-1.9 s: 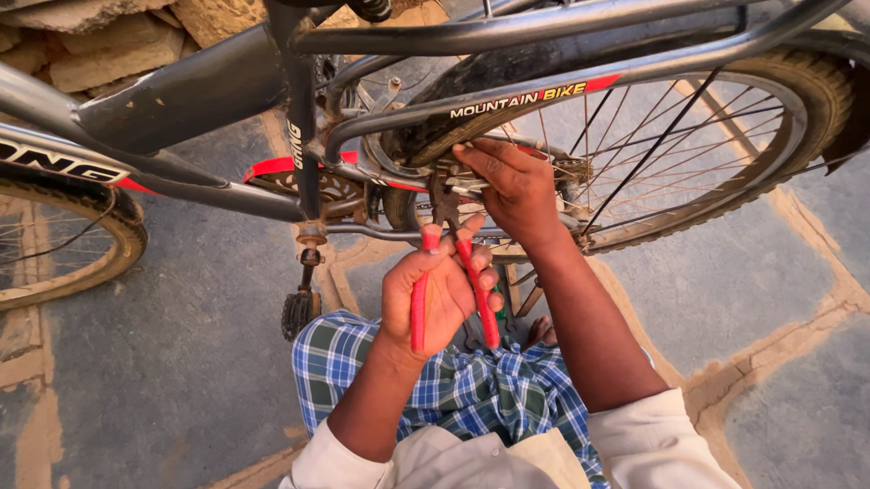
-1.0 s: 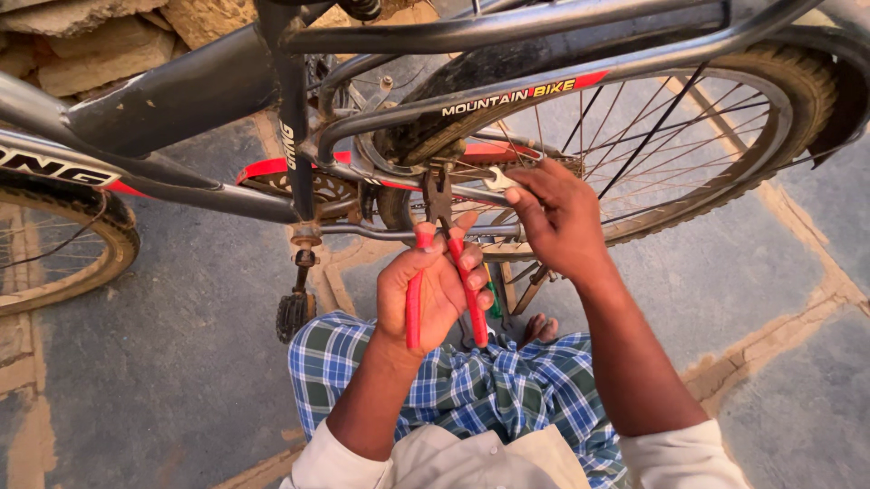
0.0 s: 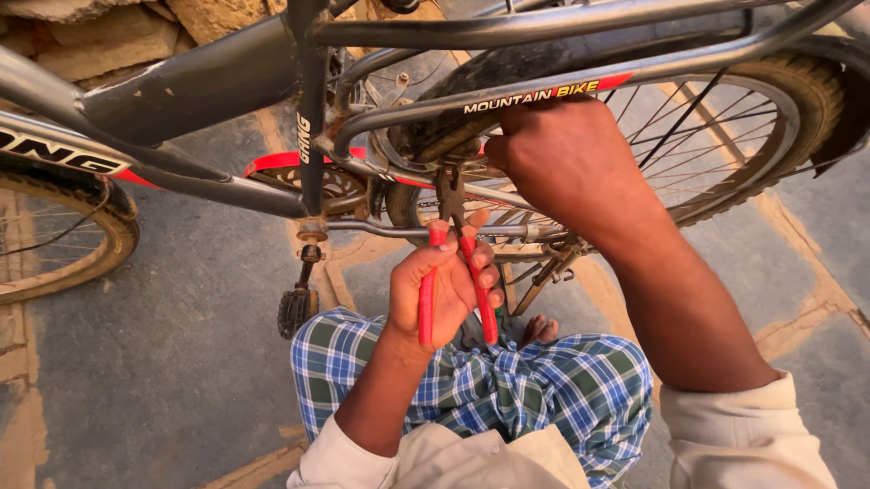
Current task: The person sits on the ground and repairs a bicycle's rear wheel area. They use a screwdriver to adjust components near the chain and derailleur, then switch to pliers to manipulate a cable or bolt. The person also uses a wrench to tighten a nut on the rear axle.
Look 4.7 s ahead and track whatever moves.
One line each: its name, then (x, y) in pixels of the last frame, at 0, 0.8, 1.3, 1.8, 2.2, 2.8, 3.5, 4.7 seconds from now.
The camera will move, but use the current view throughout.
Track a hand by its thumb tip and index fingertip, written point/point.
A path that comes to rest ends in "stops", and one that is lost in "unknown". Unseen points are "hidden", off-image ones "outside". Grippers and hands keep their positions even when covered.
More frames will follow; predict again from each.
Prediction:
left hand: (448, 246)/(482, 215) (442, 251)/(452, 237) (443, 250)/(474, 218) (447, 250)/(480, 215) stops
right hand: (503, 158)/(501, 155) (487, 169)/(502, 164) (514, 165)/(518, 156) (501, 158)/(505, 159) (510, 161)/(502, 158) (504, 166)/(500, 152) (519, 156)/(497, 145) (501, 168)/(497, 159)

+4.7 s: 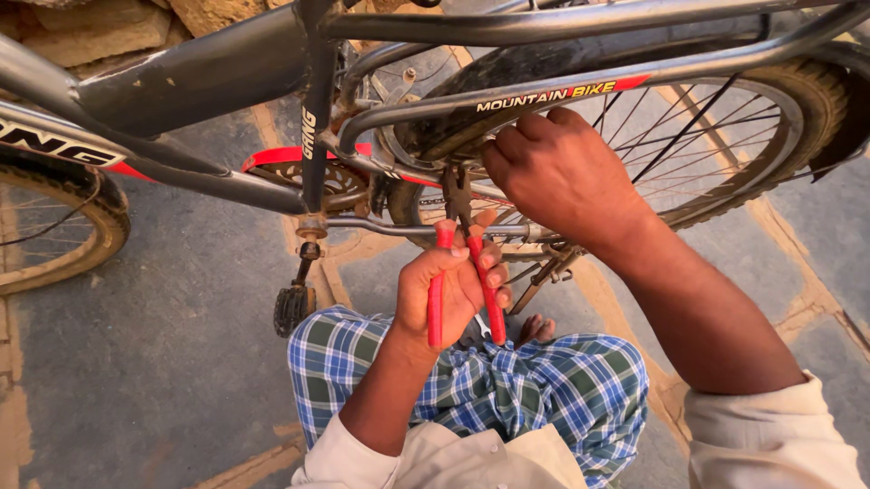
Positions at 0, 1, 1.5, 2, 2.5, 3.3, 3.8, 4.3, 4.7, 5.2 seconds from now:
red-handled pliers: (459, 243) (458, 243) (467, 245) (478, 288) (445, 310) (469, 301) (480, 284) (492, 239) (488, 234) (487, 225)
small silver wrench: (480, 159) (487, 161) (520, 138) (545, 238) (474, 313) hidden hidden hidden hidden hidden
left hand: (458, 253)/(490, 217) (455, 256)/(489, 213) (466, 257)/(488, 222) (482, 315)/(498, 261) (462, 305)/(457, 285) (466, 292)/(464, 281) (422, 208)/(433, 182) (426, 179)/(437, 173) (426, 165)/(433, 161) (426, 161)/(430, 164)
right hand: (509, 168)/(505, 159) (501, 160)/(497, 149) (534, 166)/(525, 149) (515, 222)/(504, 225) (472, 300)/(472, 301) (465, 349)/(460, 334) (502, 349)/(465, 311) (523, 306)/(480, 245) (523, 301)/(476, 241) (530, 277)/(493, 236)

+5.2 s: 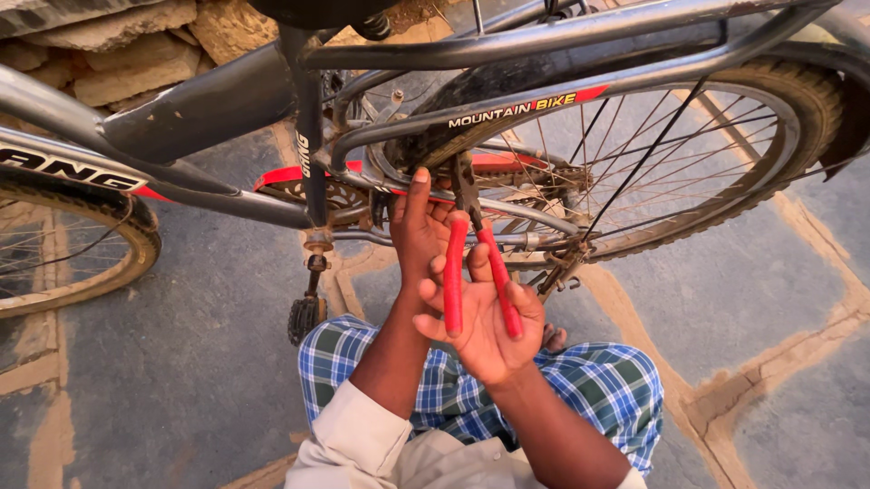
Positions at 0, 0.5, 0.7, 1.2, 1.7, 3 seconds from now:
red-handled pliers: (473, 235) (472, 231) (472, 234) (461, 233) (476, 276) (469, 329)
left hand: (419, 176)/(425, 178) (422, 176)/(426, 178) (421, 174)/(428, 174) (413, 175)/(423, 175) (417, 192)/(439, 188) (471, 258)/(457, 211)
right hand: (516, 286)/(478, 246) (512, 284)/(490, 245) (510, 282)/(489, 257) (488, 287)/(464, 258) (512, 345)/(447, 281) (471, 358)/(476, 348)

